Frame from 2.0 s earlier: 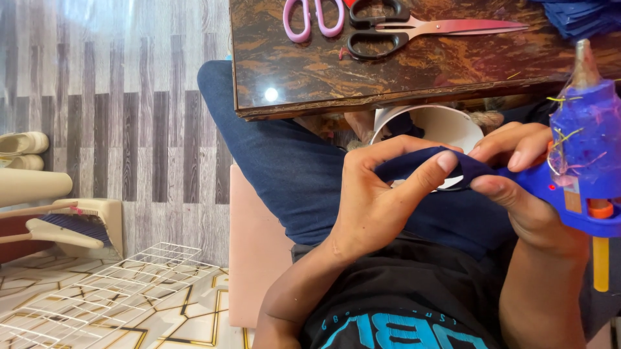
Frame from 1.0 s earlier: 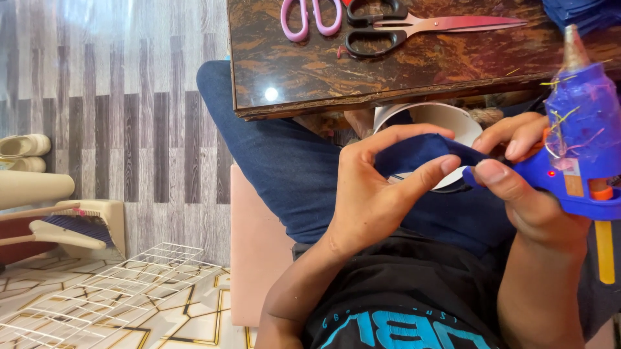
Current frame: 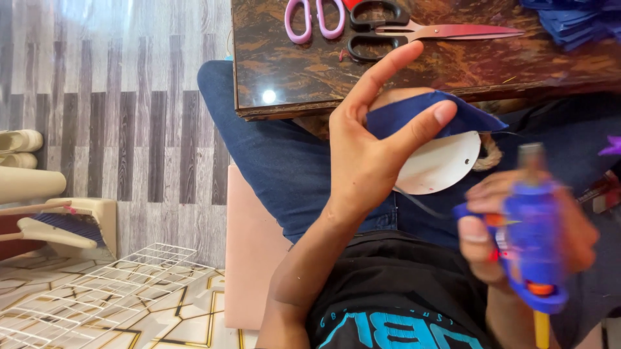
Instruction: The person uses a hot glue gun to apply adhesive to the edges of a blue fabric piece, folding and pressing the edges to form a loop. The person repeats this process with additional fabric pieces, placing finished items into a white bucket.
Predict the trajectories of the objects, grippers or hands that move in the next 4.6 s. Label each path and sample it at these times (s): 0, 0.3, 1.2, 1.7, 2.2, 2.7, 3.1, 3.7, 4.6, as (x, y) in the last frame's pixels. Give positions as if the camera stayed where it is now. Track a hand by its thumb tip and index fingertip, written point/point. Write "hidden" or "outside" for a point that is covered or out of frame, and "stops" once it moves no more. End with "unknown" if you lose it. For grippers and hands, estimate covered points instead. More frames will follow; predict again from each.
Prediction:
blue hot glue gun: (532, 233) (494, 220) (491, 215) (584, 143) (586, 152) (580, 150) (581, 147) (595, 151) (588, 147)
dark blue fabric piece: (427, 111) (436, 117) (435, 124) (452, 138) (448, 147) (443, 148) (449, 155) (444, 146) (439, 139)
left hand: (452, 110)/(423, 49) (463, 117)/(426, 46) (469, 125)/(436, 54) (475, 144)/(462, 81) (481, 153)/(466, 91) (483, 155)/(465, 90) (481, 156)/(464, 87) (469, 147)/(453, 80) (467, 140)/(444, 77)
right hand: (469, 207)/(479, 202) (461, 193)/(467, 201) (463, 197)/(460, 209) (533, 160)/(520, 152) (507, 180)/(531, 156) (492, 173)/(522, 157) (492, 166)/(529, 156) (532, 161)/(543, 149) (498, 160)/(533, 146)

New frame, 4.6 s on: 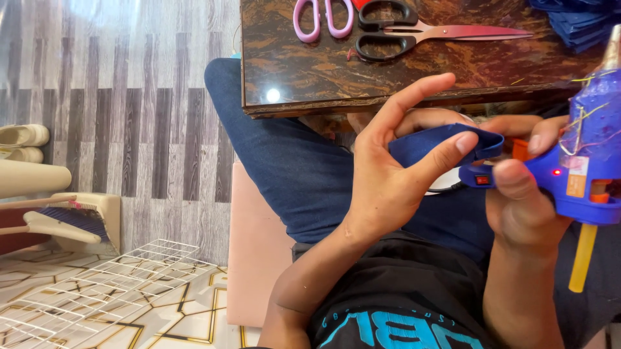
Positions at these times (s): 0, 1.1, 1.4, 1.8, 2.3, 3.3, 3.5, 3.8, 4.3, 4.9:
blue hot glue gun: (592, 150) (592, 168) (589, 149) (584, 178) (486, 206) (491, 204) (489, 201) (586, 163) (594, 180) (592, 181)
dark blue fabric piece: (443, 141) (449, 116) (465, 125) (444, 106) (476, 104) (492, 108) (488, 104) (489, 125) (479, 136) (481, 153)
left hand: (472, 141)/(449, 79) (437, 100)/(434, 65) (464, 124)/(461, 78) (418, 104)/(419, 98) (442, 110)/(442, 96) (457, 117)/(459, 102) (458, 118)/(460, 102) (452, 127)/(453, 119) (431, 131)/(453, 128) (460, 181)/(465, 150)
right hand: (502, 162)/(537, 148) (509, 158)/(538, 158) (497, 138)/(536, 141) (521, 165)/(521, 159) (451, 195)/(450, 217) (454, 195)/(454, 217) (456, 194)/(462, 215) (513, 166)/(525, 154) (517, 142)/(556, 146) (513, 145)/(551, 150)

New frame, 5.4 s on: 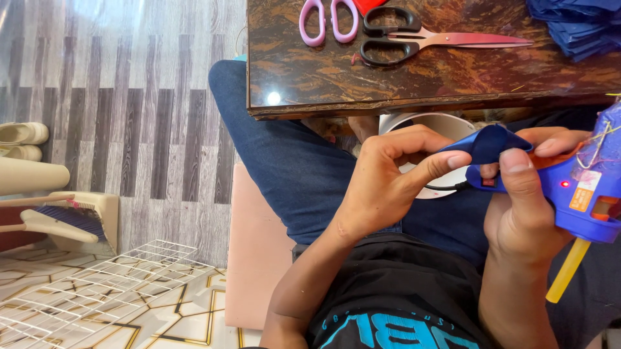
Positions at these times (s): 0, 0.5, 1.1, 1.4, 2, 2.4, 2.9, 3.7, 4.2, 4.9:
blue hot glue gun: (594, 182) (595, 184) (596, 186) (596, 183) (589, 160) (597, 175) (478, 205) (476, 211) (467, 188) (528, 175)
dark blue fabric piece: (487, 143) (489, 143) (493, 150) (493, 151) (477, 152) (466, 143) (431, 105) (449, 115) (432, 112) (453, 122)
left hand: (464, 160)/(462, 160) (465, 155)/(459, 162) (470, 170)/(462, 173) (477, 179)/(468, 180) (457, 167)/(463, 144) (445, 157)/(445, 142) (417, 130)/(416, 121) (430, 142)/(428, 132) (409, 130)/(416, 120) (437, 145)/(440, 133)
right hand: (510, 153)/(547, 155) (514, 154)/(549, 156) (518, 154)/(554, 156) (518, 152)/(553, 156) (503, 157)/(530, 153) (521, 166)/(527, 170) (443, 203)/(441, 209) (447, 200)/(447, 209) (440, 182)/(442, 190) (439, 167)/(482, 165)

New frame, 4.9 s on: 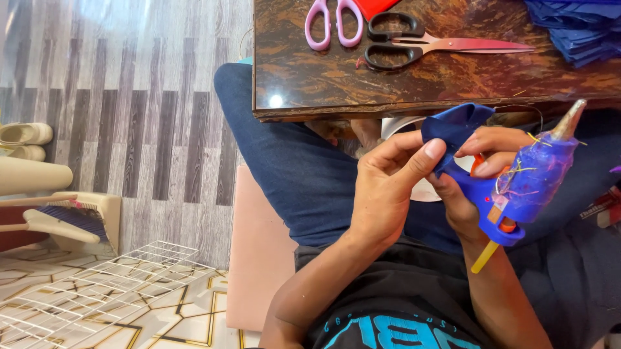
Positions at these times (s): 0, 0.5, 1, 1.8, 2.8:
blue hot glue gun: (529, 179) (548, 163) (560, 162) (580, 172) (590, 224)
dark blue fabric piece: (454, 127) (458, 131) (477, 139) (487, 149) (419, 150)
left hand: (438, 149)/(441, 138) (444, 156)/(448, 148) (454, 164)/(452, 151) (468, 180)/(462, 173) (413, 158)/(405, 151)
right hand: (440, 171)/(483, 169) (456, 161)/(497, 163) (468, 164)/(508, 162) (483, 167)/(530, 169) (528, 204)/(554, 206)

